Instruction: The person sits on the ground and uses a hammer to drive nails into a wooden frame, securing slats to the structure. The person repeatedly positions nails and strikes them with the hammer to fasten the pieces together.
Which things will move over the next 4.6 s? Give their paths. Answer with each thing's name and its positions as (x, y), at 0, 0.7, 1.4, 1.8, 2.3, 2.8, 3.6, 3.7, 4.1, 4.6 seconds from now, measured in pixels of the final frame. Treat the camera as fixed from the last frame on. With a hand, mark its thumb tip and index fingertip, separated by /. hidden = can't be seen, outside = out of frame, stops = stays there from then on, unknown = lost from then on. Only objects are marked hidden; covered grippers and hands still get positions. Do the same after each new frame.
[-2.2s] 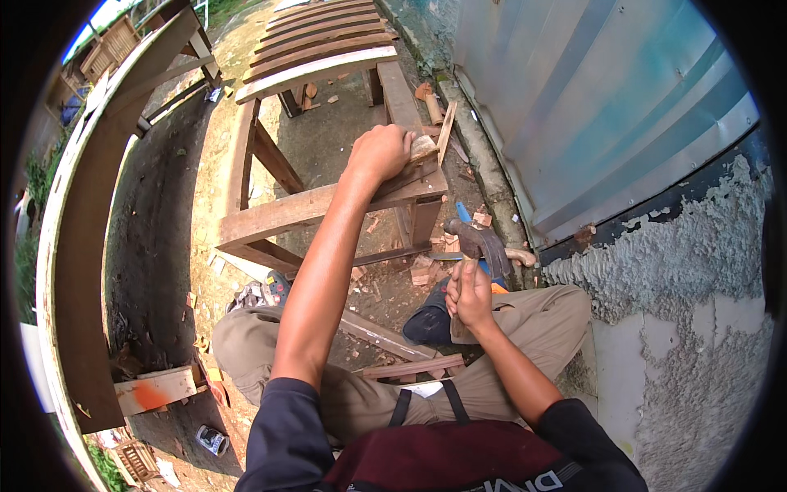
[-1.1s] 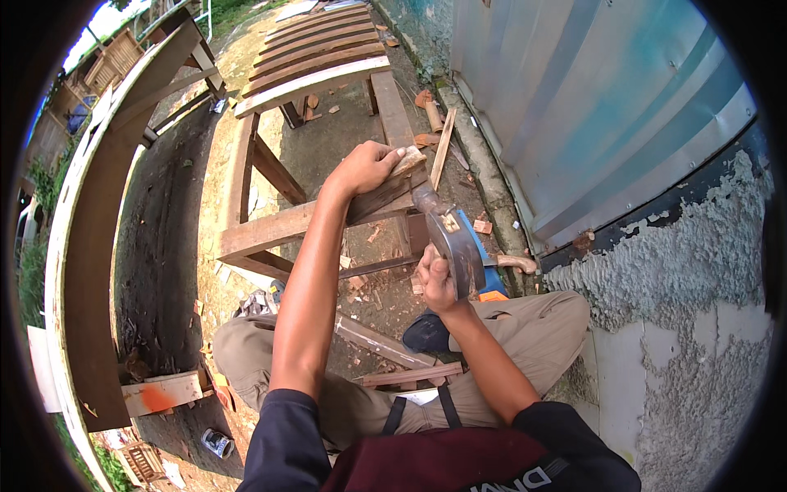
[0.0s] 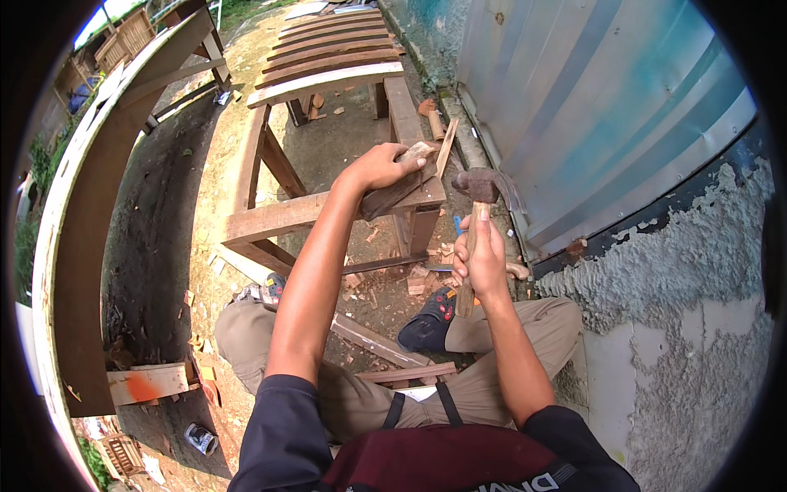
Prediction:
claw hammer with wooden handle: (480, 216) (438, 137) (443, 127) (434, 120) (428, 117) (465, 156) (469, 177) (485, 153) (499, 157) (518, 180)
short wooden block: (401, 180) (384, 159) (372, 170) (338, 164) (344, 161) stops
left hand: (421, 158)/(407, 157) (381, 143)/(371, 152) (373, 181)/(351, 176) (349, 168)/(327, 175) (353, 170)/(333, 174) (359, 171)/(336, 173) (358, 173)/(337, 174) (355, 176)/(334, 177) (356, 172)/(335, 173) (356, 175)/(335, 166)
right hand: (481, 212)/(461, 228) (429, 134)/(445, 150) (434, 121)/(448, 143) (429, 125)/(445, 147) (421, 125)/(446, 145) (463, 150)/(470, 173) (471, 164)/(480, 191) (485, 149)/(487, 181) (497, 156)/(493, 186) (521, 179)/(496, 201)

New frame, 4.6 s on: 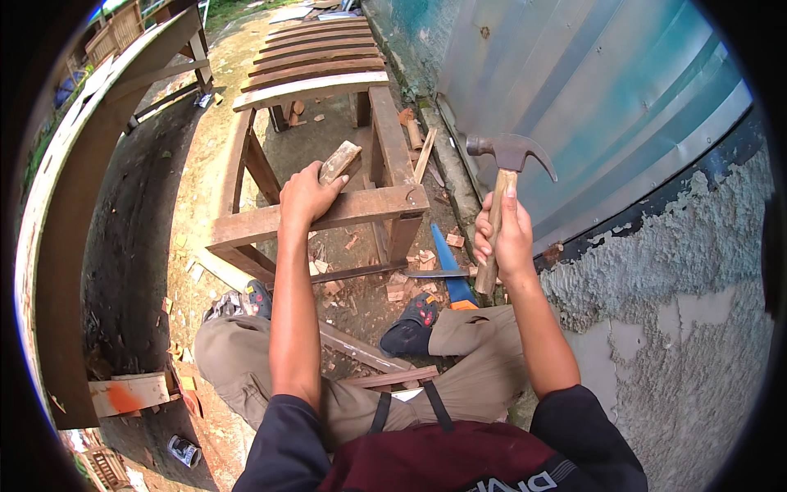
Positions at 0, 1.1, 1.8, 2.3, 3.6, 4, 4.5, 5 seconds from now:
claw hammer with wooden handle: (504, 189) (436, 221) (442, 213) (466, 217) (406, 210) (433, 199) (456, 135) (468, 200)
short wooden block: (338, 167) (388, 195) (396, 191) (403, 191) (319, 175) (324, 175) (321, 175) (328, 175)
left hand: (346, 181)/(324, 172) (390, 185)/(387, 171) (394, 181)/(392, 164) (394, 180)/(390, 162) (313, 173)/(306, 160) (319, 171)/(310, 161) (319, 174)/(310, 160) (330, 175)/(317, 160)
right hand: (507, 189)/(483, 209) (444, 216)/(424, 231) (451, 211)/(433, 224) (461, 208)/(440, 222) (401, 226)/(421, 223) (432, 205)/(444, 211) (454, 125)/(464, 158) (470, 198)/(463, 227)

